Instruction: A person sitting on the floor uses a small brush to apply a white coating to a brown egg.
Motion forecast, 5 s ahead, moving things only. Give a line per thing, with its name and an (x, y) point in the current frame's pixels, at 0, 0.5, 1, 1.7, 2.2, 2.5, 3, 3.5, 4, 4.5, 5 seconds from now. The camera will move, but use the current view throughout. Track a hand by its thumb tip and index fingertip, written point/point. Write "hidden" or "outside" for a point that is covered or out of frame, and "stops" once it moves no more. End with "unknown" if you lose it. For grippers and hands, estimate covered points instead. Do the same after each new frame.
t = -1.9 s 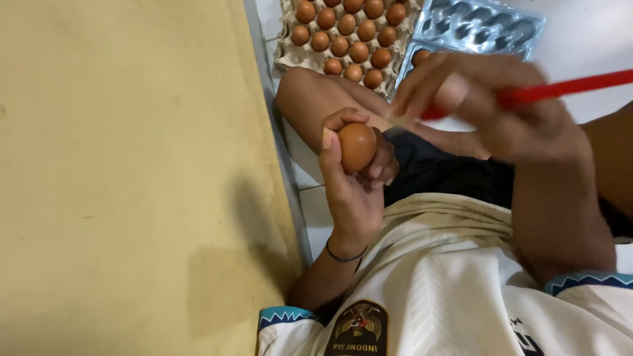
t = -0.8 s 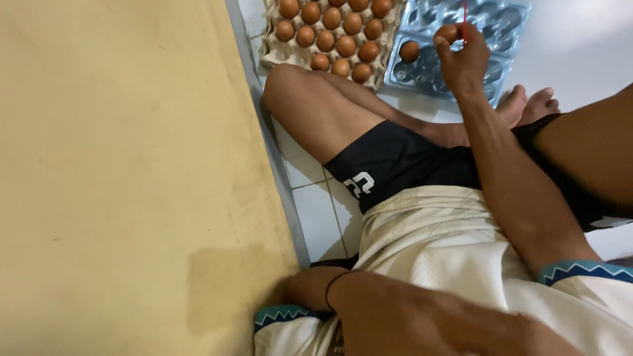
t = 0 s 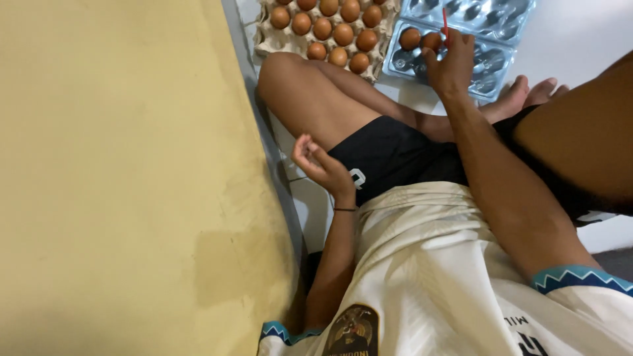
red brush with white bristles: (446, 27) outside (319, 33) (289, 28) outside outside (613, 72) (589, 65) (576, 60) (557, 89) (553, 83)
brown egg: (316, 51) (316, 51) hidden hidden outside outside (473, 15) (485, 20) (467, 23) (469, 31) (471, 31)
left hand: (311, 148)/(306, 135) (342, 182)/(329, 166) (338, 177)/(321, 161) (324, 195)/(313, 174) (296, 35)/(314, 33) outside (455, 4)/(481, 0) (456, 3)/(486, 9) (440, 11)/(469, 13) (443, 19)/(475, 22) (444, 19)/(478, 19)
right hand: (427, 52)/(442, 29) (356, 21)/outside (336, 31)/(338, 31) (306, 41)/(307, 33) outside (412, 10)/outside outside/(569, 79) (558, 84)/(556, 72) (553, 72)/(550, 49) (547, 88)/(542, 78) (534, 96)/(531, 73)

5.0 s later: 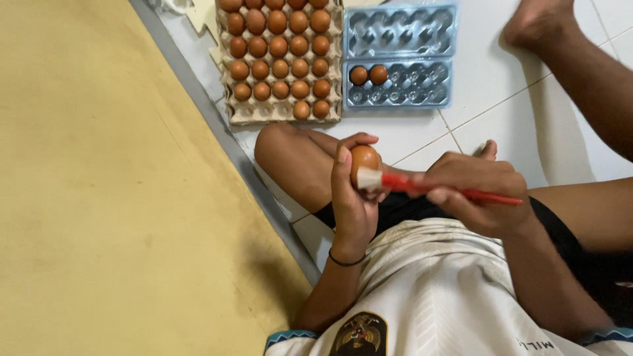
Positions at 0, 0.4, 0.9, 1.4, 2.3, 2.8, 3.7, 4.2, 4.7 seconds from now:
red brush with white bristles: (439, 190) (435, 172) (445, 171) (446, 199) (447, 179) (443, 180) (441, 199) (443, 177) (441, 177)
brown egg: (364, 164) (355, 159) (367, 158) (382, 163) (366, 167) (364, 170) (363, 170) (364, 166) (352, 169)
left hand: (343, 152)/(373, 141) (333, 146)/(362, 136) (343, 144)/(373, 135) (358, 150)/(390, 141) (342, 154)/(373, 143) (341, 152)/(372, 145) (341, 151)/(371, 145) (341, 150)/(372, 144) (330, 152)/(359, 142)
right hand: (429, 198)/(420, 184) (426, 173)/(419, 168) (438, 174)/(434, 166) (436, 201)/(439, 199) (433, 194)/(433, 196) (434, 186)/(430, 187) (436, 198)/(431, 198) (428, 195)/(426, 195) (434, 181)/(425, 180)

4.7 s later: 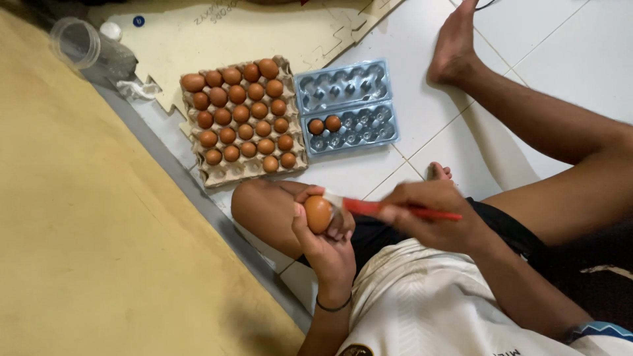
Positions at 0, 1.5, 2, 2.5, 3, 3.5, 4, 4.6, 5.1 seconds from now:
red brush with white bristles: (393, 210) (417, 91) (398, 77) (419, 64) (404, 114) (423, 105) (380, 106) (385, 67) (373, 79)
brown egg: (318, 214) (289, 136) (320, 134) (311, 122) (321, 126) (332, 131) (318, 136) (310, 144) (319, 143)
left hand: (294, 202)/(319, 188) (257, 135)/(286, 107) (285, 138)/(309, 109) (286, 123)/(313, 100) (296, 127)/(321, 104) (305, 137)/(323, 110) (293, 142)/(306, 119) (282, 148)/(301, 123) (293, 147)/(310, 122)
right hand: (388, 215)/(380, 215) (405, 112)/(410, 105) (390, 103)/(386, 97) (413, 98)/(408, 90) (394, 121)/(376, 123) (412, 113)/(410, 113) (367, 123)/(355, 123) (389, 105)/(375, 107) (371, 107)/(361, 113)

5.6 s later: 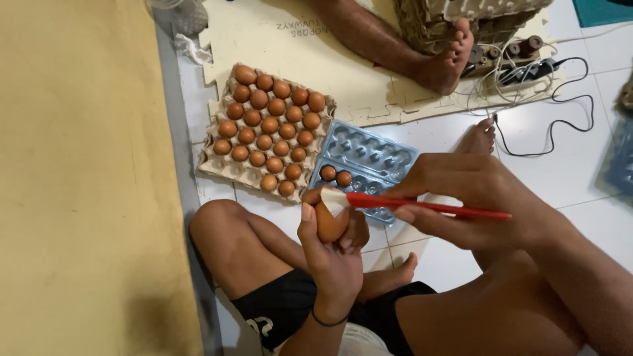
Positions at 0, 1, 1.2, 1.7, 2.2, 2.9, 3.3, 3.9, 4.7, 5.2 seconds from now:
red brush with white bristles: (416, 206) (434, 216) (432, 207) (425, 218) (418, 229) (408, 246) (414, 210) (407, 245) (415, 220) (413, 214)
brown egg: (331, 220) (332, 221) (331, 218) (329, 212) (330, 206) (320, 208) (321, 209) (322, 209) (326, 207) (329, 208)
left hand: (307, 208)/(337, 196) (308, 206)/(337, 194) (308, 204)/(336, 194) (304, 198)/(337, 191) (304, 196)/(333, 180) (296, 197)/(325, 187) (299, 199)/(328, 188) (300, 198)/(329, 188) (306, 195)/(332, 185) (308, 198)/(334, 184)
right hand: (403, 226)/(397, 219) (415, 225)/(407, 220) (416, 229)/(406, 221) (410, 227)/(404, 219) (410, 230)/(403, 227) (398, 240)/(394, 234) (399, 228)/(391, 222) (396, 244)/(385, 233) (399, 236)/(396, 229) (399, 233)/(390, 224)

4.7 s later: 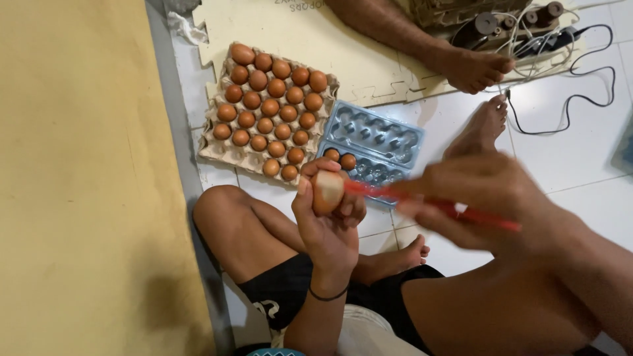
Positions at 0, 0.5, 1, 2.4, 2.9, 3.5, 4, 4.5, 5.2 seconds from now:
red brush with white bristles: (418, 202) (416, 195) (418, 196) (411, 223) (409, 225) (415, 199) (413, 195) (414, 195) (403, 190)
right hand: (402, 219)/(399, 212) (401, 216)/(392, 207) (405, 212)/(398, 204) (400, 228)/(393, 222) (397, 226)/(391, 220) (400, 213)/(391, 211) (400, 212)/(390, 207) (399, 213)/(392, 207) (393, 200)/(382, 181)

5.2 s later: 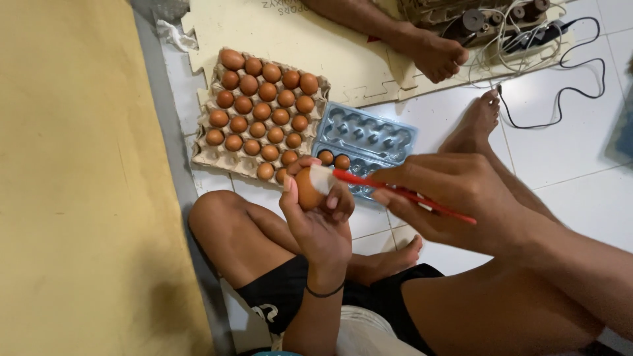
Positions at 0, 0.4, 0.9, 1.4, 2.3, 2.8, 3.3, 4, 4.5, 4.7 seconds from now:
red brush with white bristles: (395, 192) (402, 210) (402, 198) (403, 195) (409, 213) (409, 188) (402, 210) (403, 203) (402, 197) (391, 235)
brown egg: (310, 187) (313, 191) (321, 191) (320, 189) (328, 191) (324, 193) stops
left hand: (287, 179)/(315, 163) (291, 179)/(319, 167) (296, 177)/(324, 161) (298, 179)/(323, 162) (305, 181)/(330, 163) (302, 180)/(326, 166) (301, 180)/(328, 169) (298, 180)/(324, 164) (299, 180)/(327, 168) (299, 180)/(328, 172)
right hand: (384, 202)/(373, 183) (390, 212)/(381, 202) (388, 206)/(379, 194) (391, 212)/(380, 202) (394, 214)/(385, 206) (394, 209)/(384, 198) (392, 220)/(384, 210) (389, 213)/(381, 200) (391, 217)/(383, 206) (385, 235)/(377, 225)

